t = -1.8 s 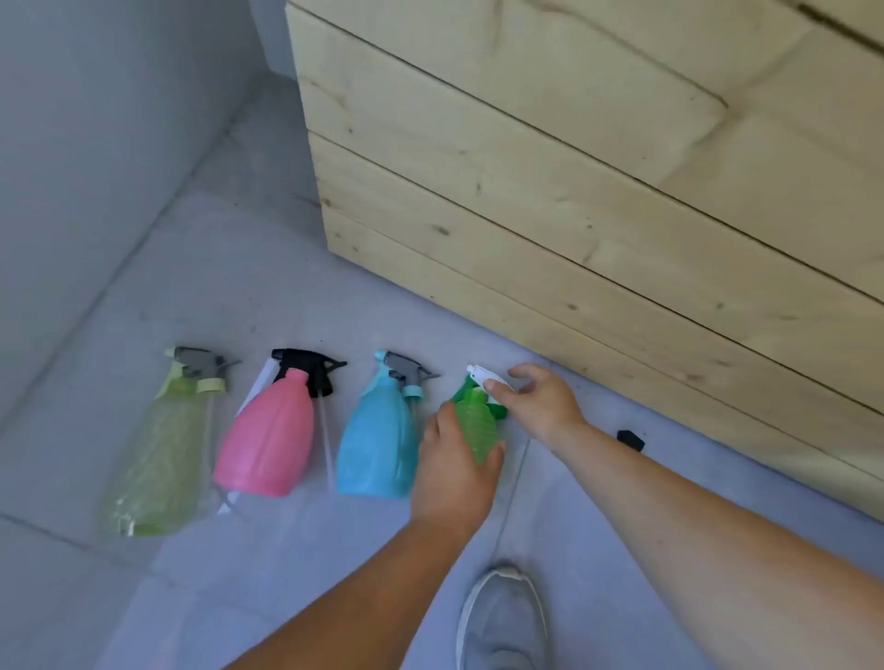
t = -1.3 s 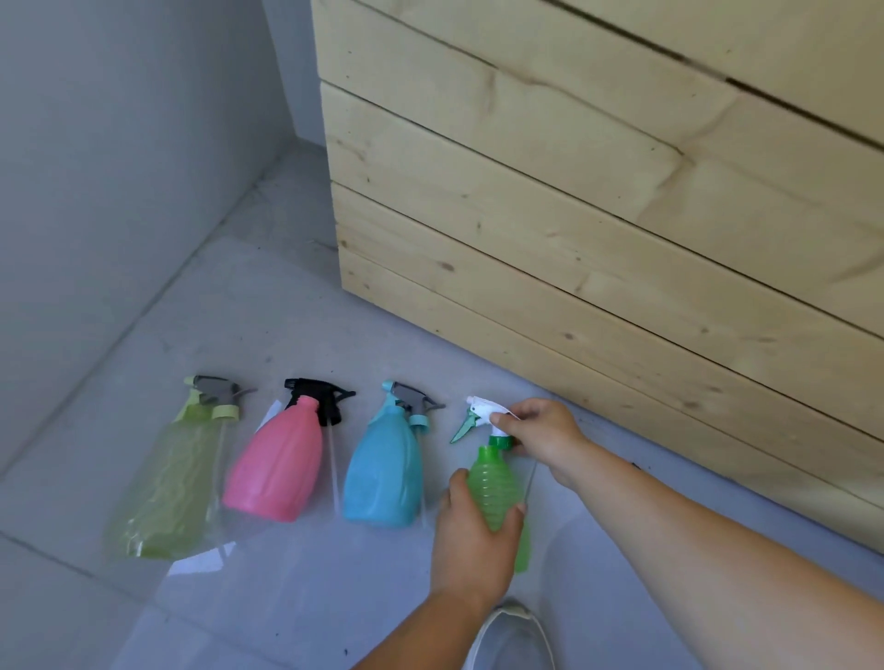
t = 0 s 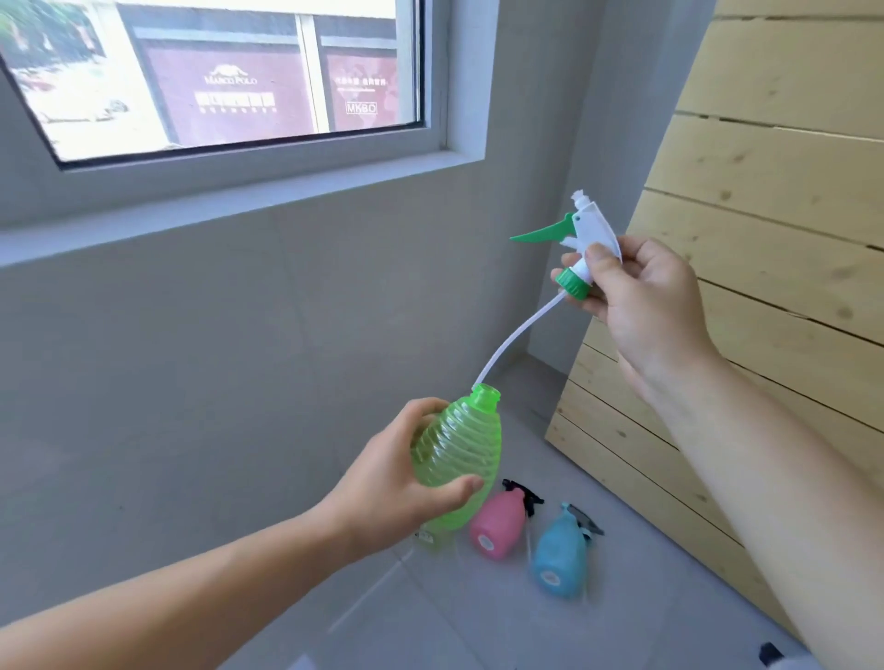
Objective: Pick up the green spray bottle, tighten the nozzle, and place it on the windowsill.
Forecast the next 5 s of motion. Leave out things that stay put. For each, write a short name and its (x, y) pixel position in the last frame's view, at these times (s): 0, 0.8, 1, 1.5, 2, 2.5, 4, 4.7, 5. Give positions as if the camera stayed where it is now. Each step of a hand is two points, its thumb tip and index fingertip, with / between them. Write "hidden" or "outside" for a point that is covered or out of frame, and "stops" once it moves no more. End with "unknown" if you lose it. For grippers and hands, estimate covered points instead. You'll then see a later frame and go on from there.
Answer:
green ribbed bottle: (459, 459) (465, 446) (465, 449) (471, 461) (475, 460) (477, 462) (439, 334) (410, 118) (403, 123)
white and green spray nozzle: (588, 238) (495, 336) (500, 337) (509, 343) (514, 345) (520, 346) (418, 228) (395, 11) (387, 30)
left hand: (478, 485)/(452, 415) (484, 458)/(462, 398) (482, 458)/(466, 398) (474, 465)/(478, 419) (483, 457)/(485, 413) (490, 458)/(482, 408) (426, 302)/(426, 295) (410, 92)/(387, 75) (405, 102)/(379, 90)
right hand: (595, 251)/(586, 250) (504, 349)/(497, 344) (502, 363)/(490, 348) (510, 373)/(490, 358) (493, 367)/(489, 362) (485, 371)/(497, 381) (464, 339)/(458, 324) (416, 105)/(422, 92) (407, 122)/(417, 100)

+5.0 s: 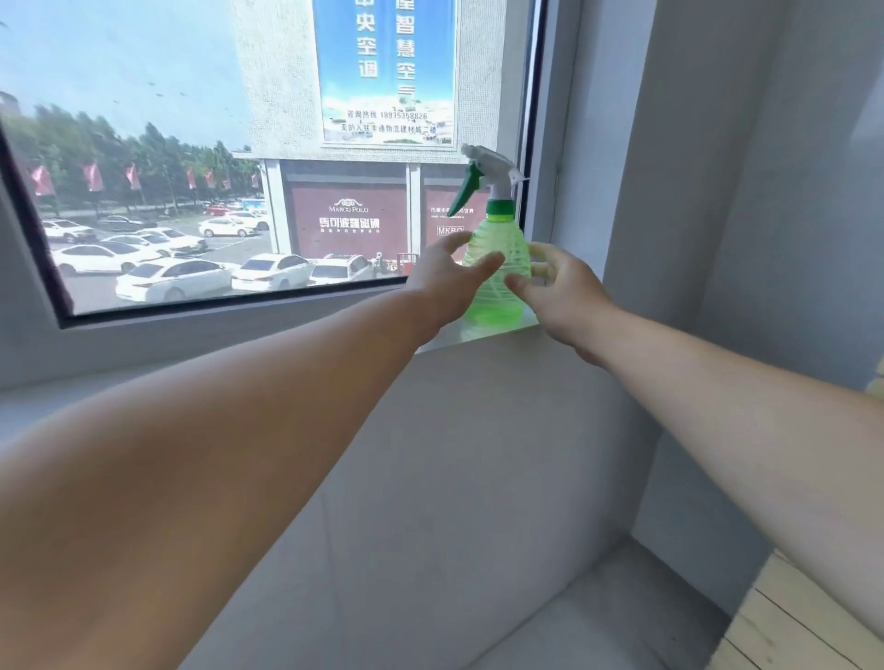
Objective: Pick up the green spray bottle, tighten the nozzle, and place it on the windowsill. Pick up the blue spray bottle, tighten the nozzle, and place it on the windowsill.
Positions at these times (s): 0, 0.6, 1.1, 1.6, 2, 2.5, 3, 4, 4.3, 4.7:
white and green spray nozzle: (489, 171) (498, 196) stops
grey and blue spray nozzle: outside outside outside outside outside outside outside outside (812, 669) outside
left hand: (504, 250)/(471, 234) (486, 242)/(436, 228) (646, 625)/(624, 618) outside outside outside outside outside outside outside
right hand: (503, 272)/(517, 245) (549, 286)/(561, 259) outside outside outside outside outside outside/(878, 623) outside outside

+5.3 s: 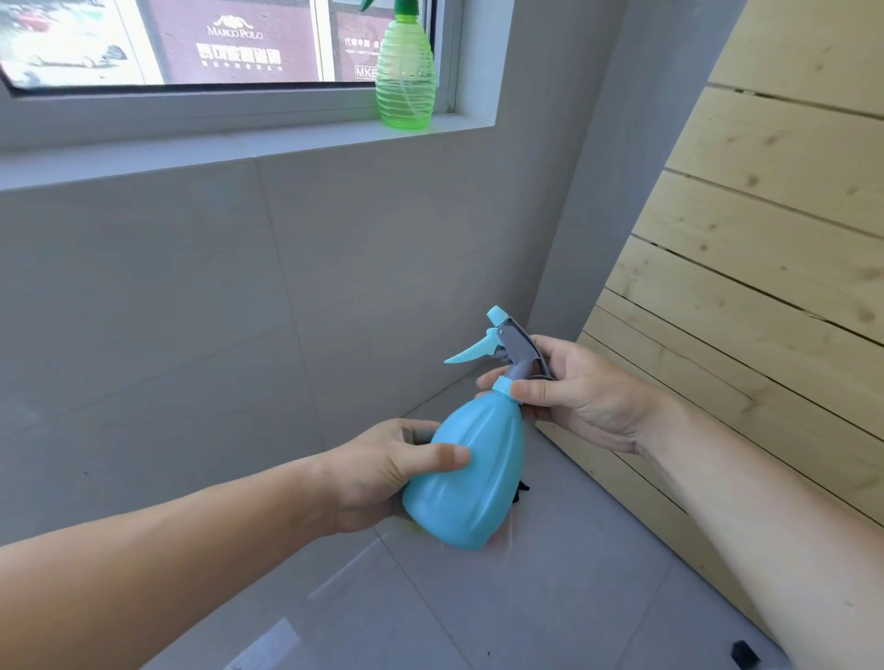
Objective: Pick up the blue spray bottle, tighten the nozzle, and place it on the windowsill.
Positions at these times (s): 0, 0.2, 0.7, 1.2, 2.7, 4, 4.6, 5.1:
blue bottle: (467, 470) (463, 473) (466, 463) (475, 458) (451, 446) (421, 358) (355, 162) (321, 70)
grey and blue spray nozzle: (512, 343) (509, 350) (504, 356) (495, 340) (473, 323) (404, 227) outside outside
left hand: (470, 462)/(480, 455) (473, 470)/(473, 451) (501, 440)/(496, 458) (479, 431)/(492, 442) (493, 439)/(471, 406) (450, 322)/(430, 328) (361, 131)/(335, 132) (329, 29)/(309, 39)
right hand: (507, 389)/(491, 358) (497, 390)/(491, 347) (480, 377)/(494, 320) (481, 372)/(492, 316) (468, 360)/(465, 354) (453, 349)/(449, 326) (352, 189)/(379, 99) (319, 78)/(340, 27)

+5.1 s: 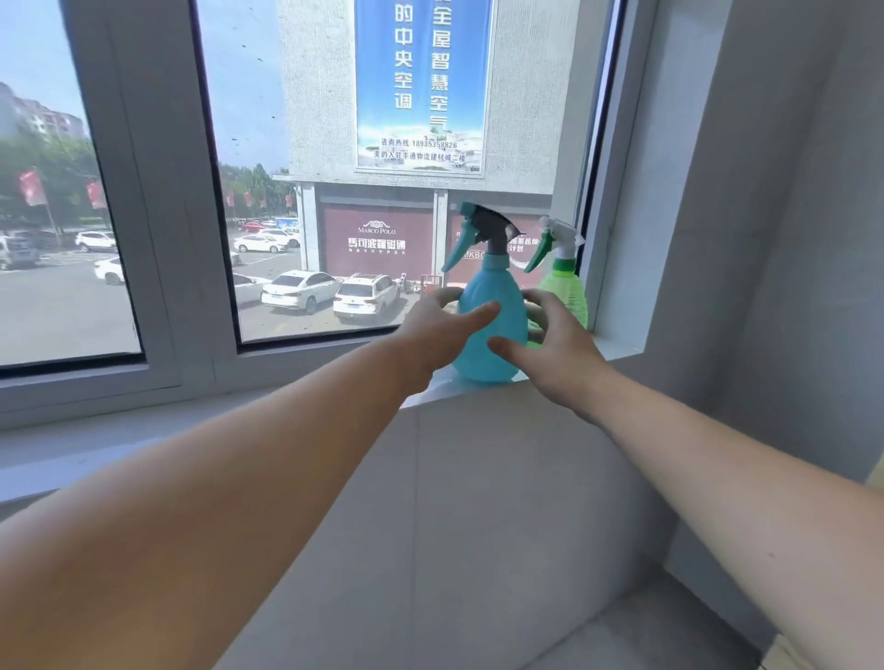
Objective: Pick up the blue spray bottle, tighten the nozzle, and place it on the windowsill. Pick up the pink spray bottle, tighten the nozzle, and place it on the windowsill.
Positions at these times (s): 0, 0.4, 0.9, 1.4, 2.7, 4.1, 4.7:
black spray nozzle: outside outside outside outside outside (870, 632) (858, 668)
left hand: (509, 302)/(482, 300) (497, 299)/(462, 303) (511, 311)/(462, 320) (669, 659)/(623, 658) outside outside outside
right hand: (491, 337)/(513, 292) (486, 338)/(513, 294) (512, 365)/(555, 316) outside outside (846, 614)/(831, 609) (831, 649)/(813, 647)

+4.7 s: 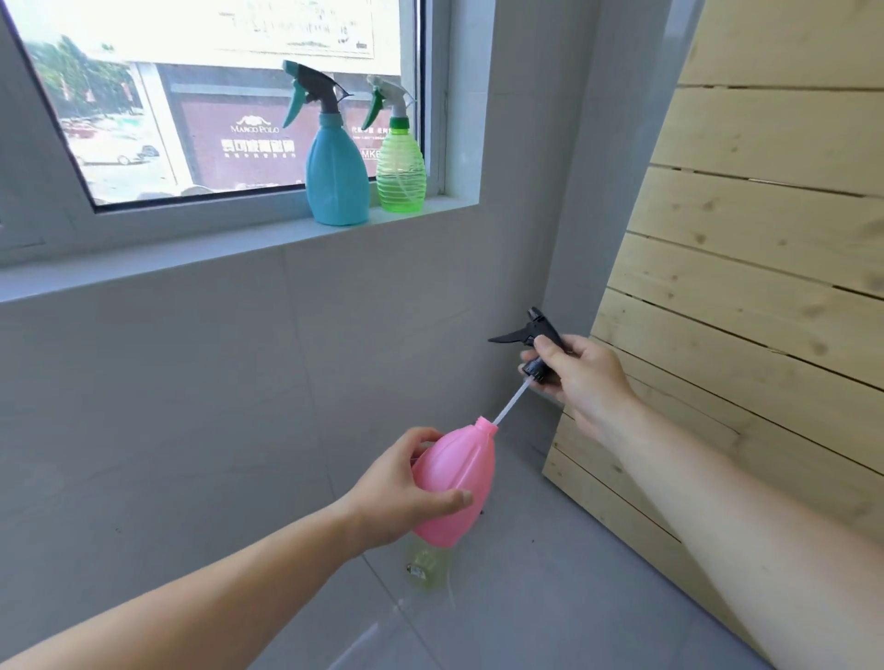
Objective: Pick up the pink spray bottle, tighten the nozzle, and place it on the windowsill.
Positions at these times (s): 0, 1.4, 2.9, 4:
pink bottle: (453, 482) (445, 463) (482, 469) (460, 478)
black spray nozzle: (539, 338) (484, 368) (481, 372) (467, 367)
left hand: (467, 500)/(449, 442) (480, 469)/(453, 446) (474, 462)/(499, 474) (494, 471)/(486, 457)
right hand: (538, 342)/(533, 346) (475, 405)/(476, 395) (481, 395)/(479, 401) (474, 398)/(470, 396)

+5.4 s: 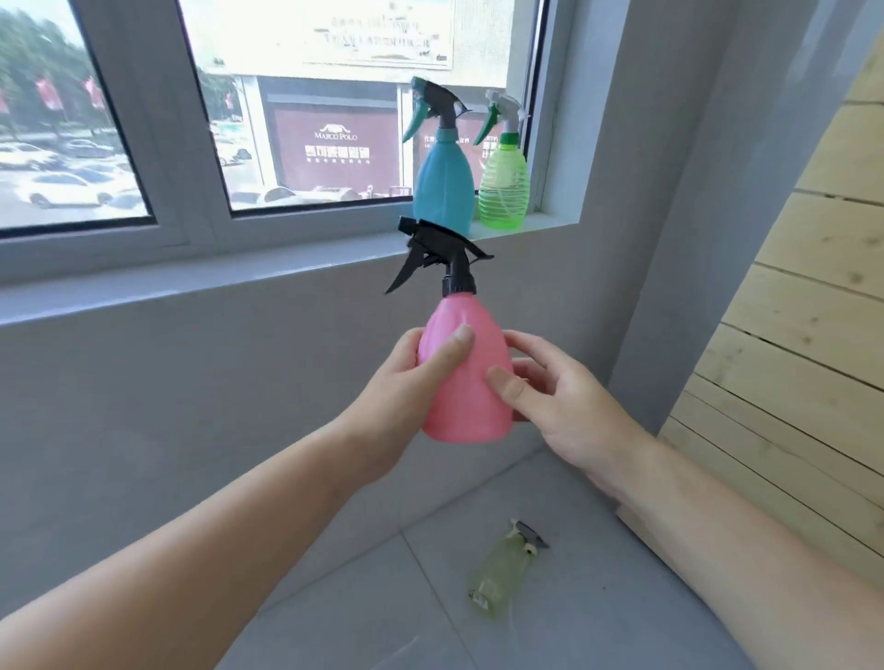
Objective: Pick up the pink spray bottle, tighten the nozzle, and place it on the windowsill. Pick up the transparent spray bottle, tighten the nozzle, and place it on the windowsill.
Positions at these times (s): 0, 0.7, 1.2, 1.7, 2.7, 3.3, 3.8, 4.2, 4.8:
pink bottle: (464, 370) (361, 196) (366, 202) (367, 201) (357, 206) stops
black spray nozzle: (442, 249) (334, 75) (342, 97) (342, 97) hidden hidden hidden hidden hidden
transparent yellowish bottle: (500, 575) (500, 575) (500, 575) (500, 575) (500, 575) (500, 563) (479, 568) (490, 551) (506, 506)
grey and pale green spray nozzle: (528, 535) (528, 535) (528, 535) (528, 535) (528, 535) (522, 527) (517, 529) (528, 474) (633, 335)
left hand: (466, 332)/(461, 334) (364, 183)/(335, 167) (373, 184)/(341, 174) (370, 181)/(347, 179) (494, 482)/(473, 478) (517, 560)/(484, 542) (491, 559)/(465, 558) (498, 552)/(481, 545) (514, 519)/(498, 490)
right hand: (489, 364)/(484, 338) (366, 194)/(385, 149) (365, 212)/(388, 158) (368, 221)/(393, 159) (540, 482)/(542, 489) (523, 522)/(538, 528) (512, 534)/(525, 537) (527, 479)/(530, 480) (628, 342)/(634, 341)

